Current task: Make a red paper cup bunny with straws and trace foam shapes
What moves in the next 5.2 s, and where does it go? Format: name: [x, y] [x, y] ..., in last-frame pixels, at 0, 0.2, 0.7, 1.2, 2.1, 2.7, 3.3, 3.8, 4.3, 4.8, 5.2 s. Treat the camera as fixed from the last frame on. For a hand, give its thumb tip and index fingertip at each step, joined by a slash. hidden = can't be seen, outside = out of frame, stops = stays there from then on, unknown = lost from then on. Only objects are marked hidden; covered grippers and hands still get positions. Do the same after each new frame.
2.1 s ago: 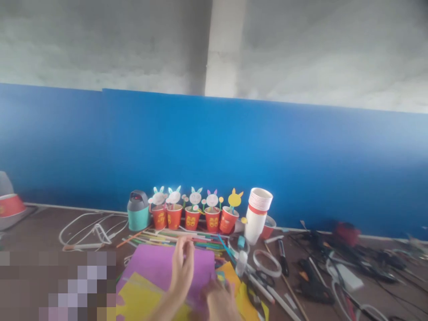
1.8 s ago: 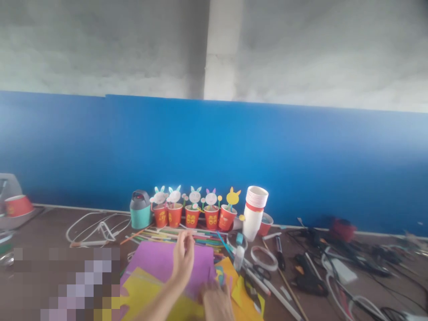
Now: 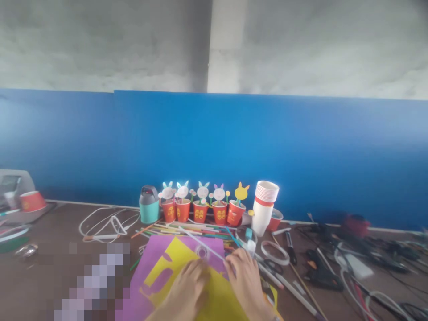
yellow foam sheet: [194, 285] [192, 291] [187, 292] [186, 293] [189, 297] [184, 298] [182, 290] [185, 288] stops
small clear tape roll: [202, 253] [202, 253] [200, 254] [205, 240] [212, 232] stops
white straw: [201, 243] [198, 241] [187, 228] [187, 228] [187, 228] [187, 228] [187, 228] hidden hidden hidden hidden
glue stick: [251, 248] [251, 248] [251, 248] [251, 248] [251, 248] [251, 248] [251, 248] [250, 252] [246, 249] [207, 269] [203, 268]
left hand: [201, 292]/[211, 281] [206, 303]/[210, 285] [209, 305]/[210, 282] [211, 307]/[210, 286] [202, 288]/[205, 271] [203, 292]/[209, 297] [205, 295]/[208, 277] [204, 294]/[207, 285] [203, 293]/[209, 286] [208, 282]/[209, 264] [205, 273]/[206, 263]
right hand: [229, 261]/[226, 268] [229, 257]/[224, 262] [208, 261]/[203, 258] [214, 248]/[208, 248] [225, 287]/[221, 271] [224, 273]/[212, 266] [223, 276]/[211, 276] [254, 247]/[249, 237] [246, 252]/[246, 248] [211, 275]/[211, 269] [252, 235]/[246, 232]

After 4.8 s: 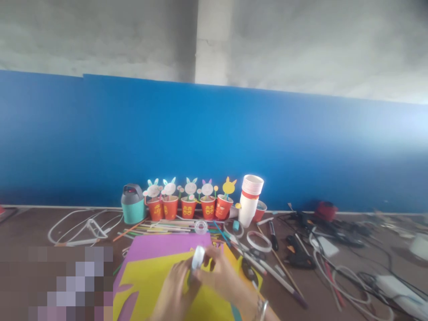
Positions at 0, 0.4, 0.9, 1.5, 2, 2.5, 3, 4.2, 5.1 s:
glue stick: [196, 264] [192, 263] [192, 261] [197, 260] [198, 262] [202, 258] [225, 250] [231, 245] [231, 245]
turquoise glue stick cap: [235, 226] [235, 227] [228, 224] [207, 254] [207, 256] [212, 251] [218, 243] [220, 235] [220, 235]
red paper cup: hidden hidden hidden hidden hidden hidden hidden [251, 186] [209, 224]
left hand: [197, 277]/[197, 259] [193, 269]/[194, 259] [191, 267]/[194, 257] [192, 270]/[196, 259] [192, 271]/[197, 261] [194, 272]/[193, 249] [195, 294]/[203, 272] [196, 289]/[201, 272] [195, 267]/[188, 243]
right hand: [199, 270]/[199, 264] [239, 227]/[233, 224] [231, 224]/[227, 222] [209, 251]/[203, 251] [208, 254]/[202, 253] [214, 240]/[213, 248] [234, 257]/[235, 256] [258, 183]/[256, 188] [220, 215]/[221, 222]

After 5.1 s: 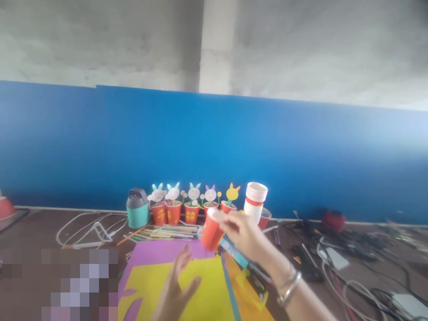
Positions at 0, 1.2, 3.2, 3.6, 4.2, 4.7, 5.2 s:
red paper cup: [213, 230] [187, 265] [198, 248] [204, 251] [199, 246] stops
black-handled scissors: [255, 280] [257, 271] [231, 264] [231, 272] [228, 275] [231, 273] [230, 271]
left hand: [198, 275]/[191, 249] [182, 261]/[193, 260] [194, 247]/[198, 249] [202, 252]/[205, 244] [204, 252]/[196, 237] [205, 253]/[198, 241] [206, 252]/[199, 240]
right hand: [223, 222]/[225, 229] [261, 264]/[251, 258] [223, 257]/[216, 242] [224, 267]/[216, 250] [222, 263]/[212, 251] [225, 261]/[214, 253] [223, 261]/[213, 255]

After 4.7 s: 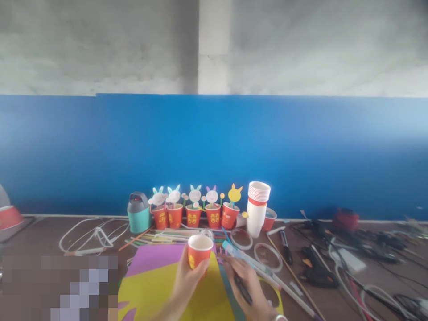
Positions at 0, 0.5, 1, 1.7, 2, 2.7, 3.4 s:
black-handled scissors: [234, 278] [233, 277] [233, 278] [233, 270] [232, 270] [232, 272] [235, 267]
left hand: [206, 257]/[200, 245] [208, 256]/[201, 244] [208, 256]/[202, 246] [211, 258]/[203, 246] [212, 259]/[204, 247] [206, 253]/[200, 242] [203, 251]/[194, 234]
right hand: [228, 265]/[217, 257] [226, 266]/[216, 259] [226, 265]/[215, 260] [228, 264]/[221, 269] unknown

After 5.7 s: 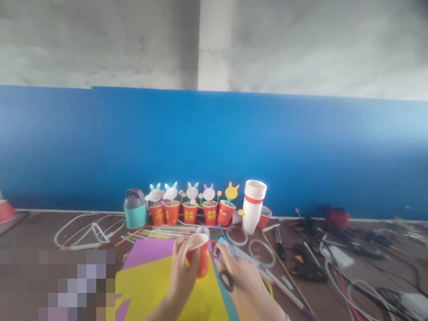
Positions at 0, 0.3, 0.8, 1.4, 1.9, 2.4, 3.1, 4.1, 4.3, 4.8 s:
black-handled scissors: [223, 270] [221, 279] [222, 283] stops
thin wooden stick: [285, 267] [285, 267] [285, 267] [280, 261] [240, 264] [232, 268] [231, 266] [233, 261] [231, 257] [232, 257]
left hand: [196, 248]/[197, 244] [194, 248]/[189, 239] [201, 249]/[192, 237] [200, 249]/[197, 238] [195, 244]/[196, 243] [199, 248]/[196, 238] [202, 250]/[195, 238] [202, 253]/[192, 235] [199, 249]/[196, 242] [196, 249]/[200, 240]
right hand: [221, 260]/[215, 247] [233, 286]/[221, 250] [266, 255]/[256, 256] [281, 262]/[276, 261] [246, 273]/[241, 267] [240, 274]/[236, 277] [239, 266]/[243, 284] [241, 260]/[235, 268] [238, 258]/[229, 264] [238, 255]/[229, 262]

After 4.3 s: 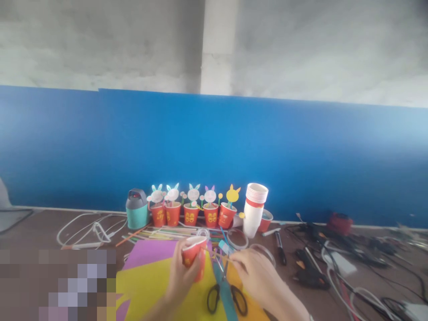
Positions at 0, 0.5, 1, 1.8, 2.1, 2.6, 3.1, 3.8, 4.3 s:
red paper cup: [195, 257] [198, 255] [199, 254] [201, 255] [201, 258] [203, 261] [204, 248] [198, 257] [199, 259]
thin wooden stick: [232, 259] [233, 259] [232, 259] [231, 261] [231, 260] [231, 261] [230, 256] [215, 267] [211, 268]
left hand: [200, 251]/[197, 243] [197, 251]/[200, 242] [197, 249]/[201, 246] [202, 266]/[199, 237] [203, 266]/[207, 247] [206, 287]/[212, 257] [202, 267]/[197, 236] [209, 282]/[199, 240] [211, 282]/[200, 242]
right hand: [238, 261]/[229, 267] [239, 258]/[229, 265] [238, 260]/[232, 273] [230, 260]/[224, 271] [231, 259]/[228, 271] [232, 265]/[224, 274] [229, 260]/[222, 268] [225, 281]/[221, 283] [223, 285]/[222, 287]

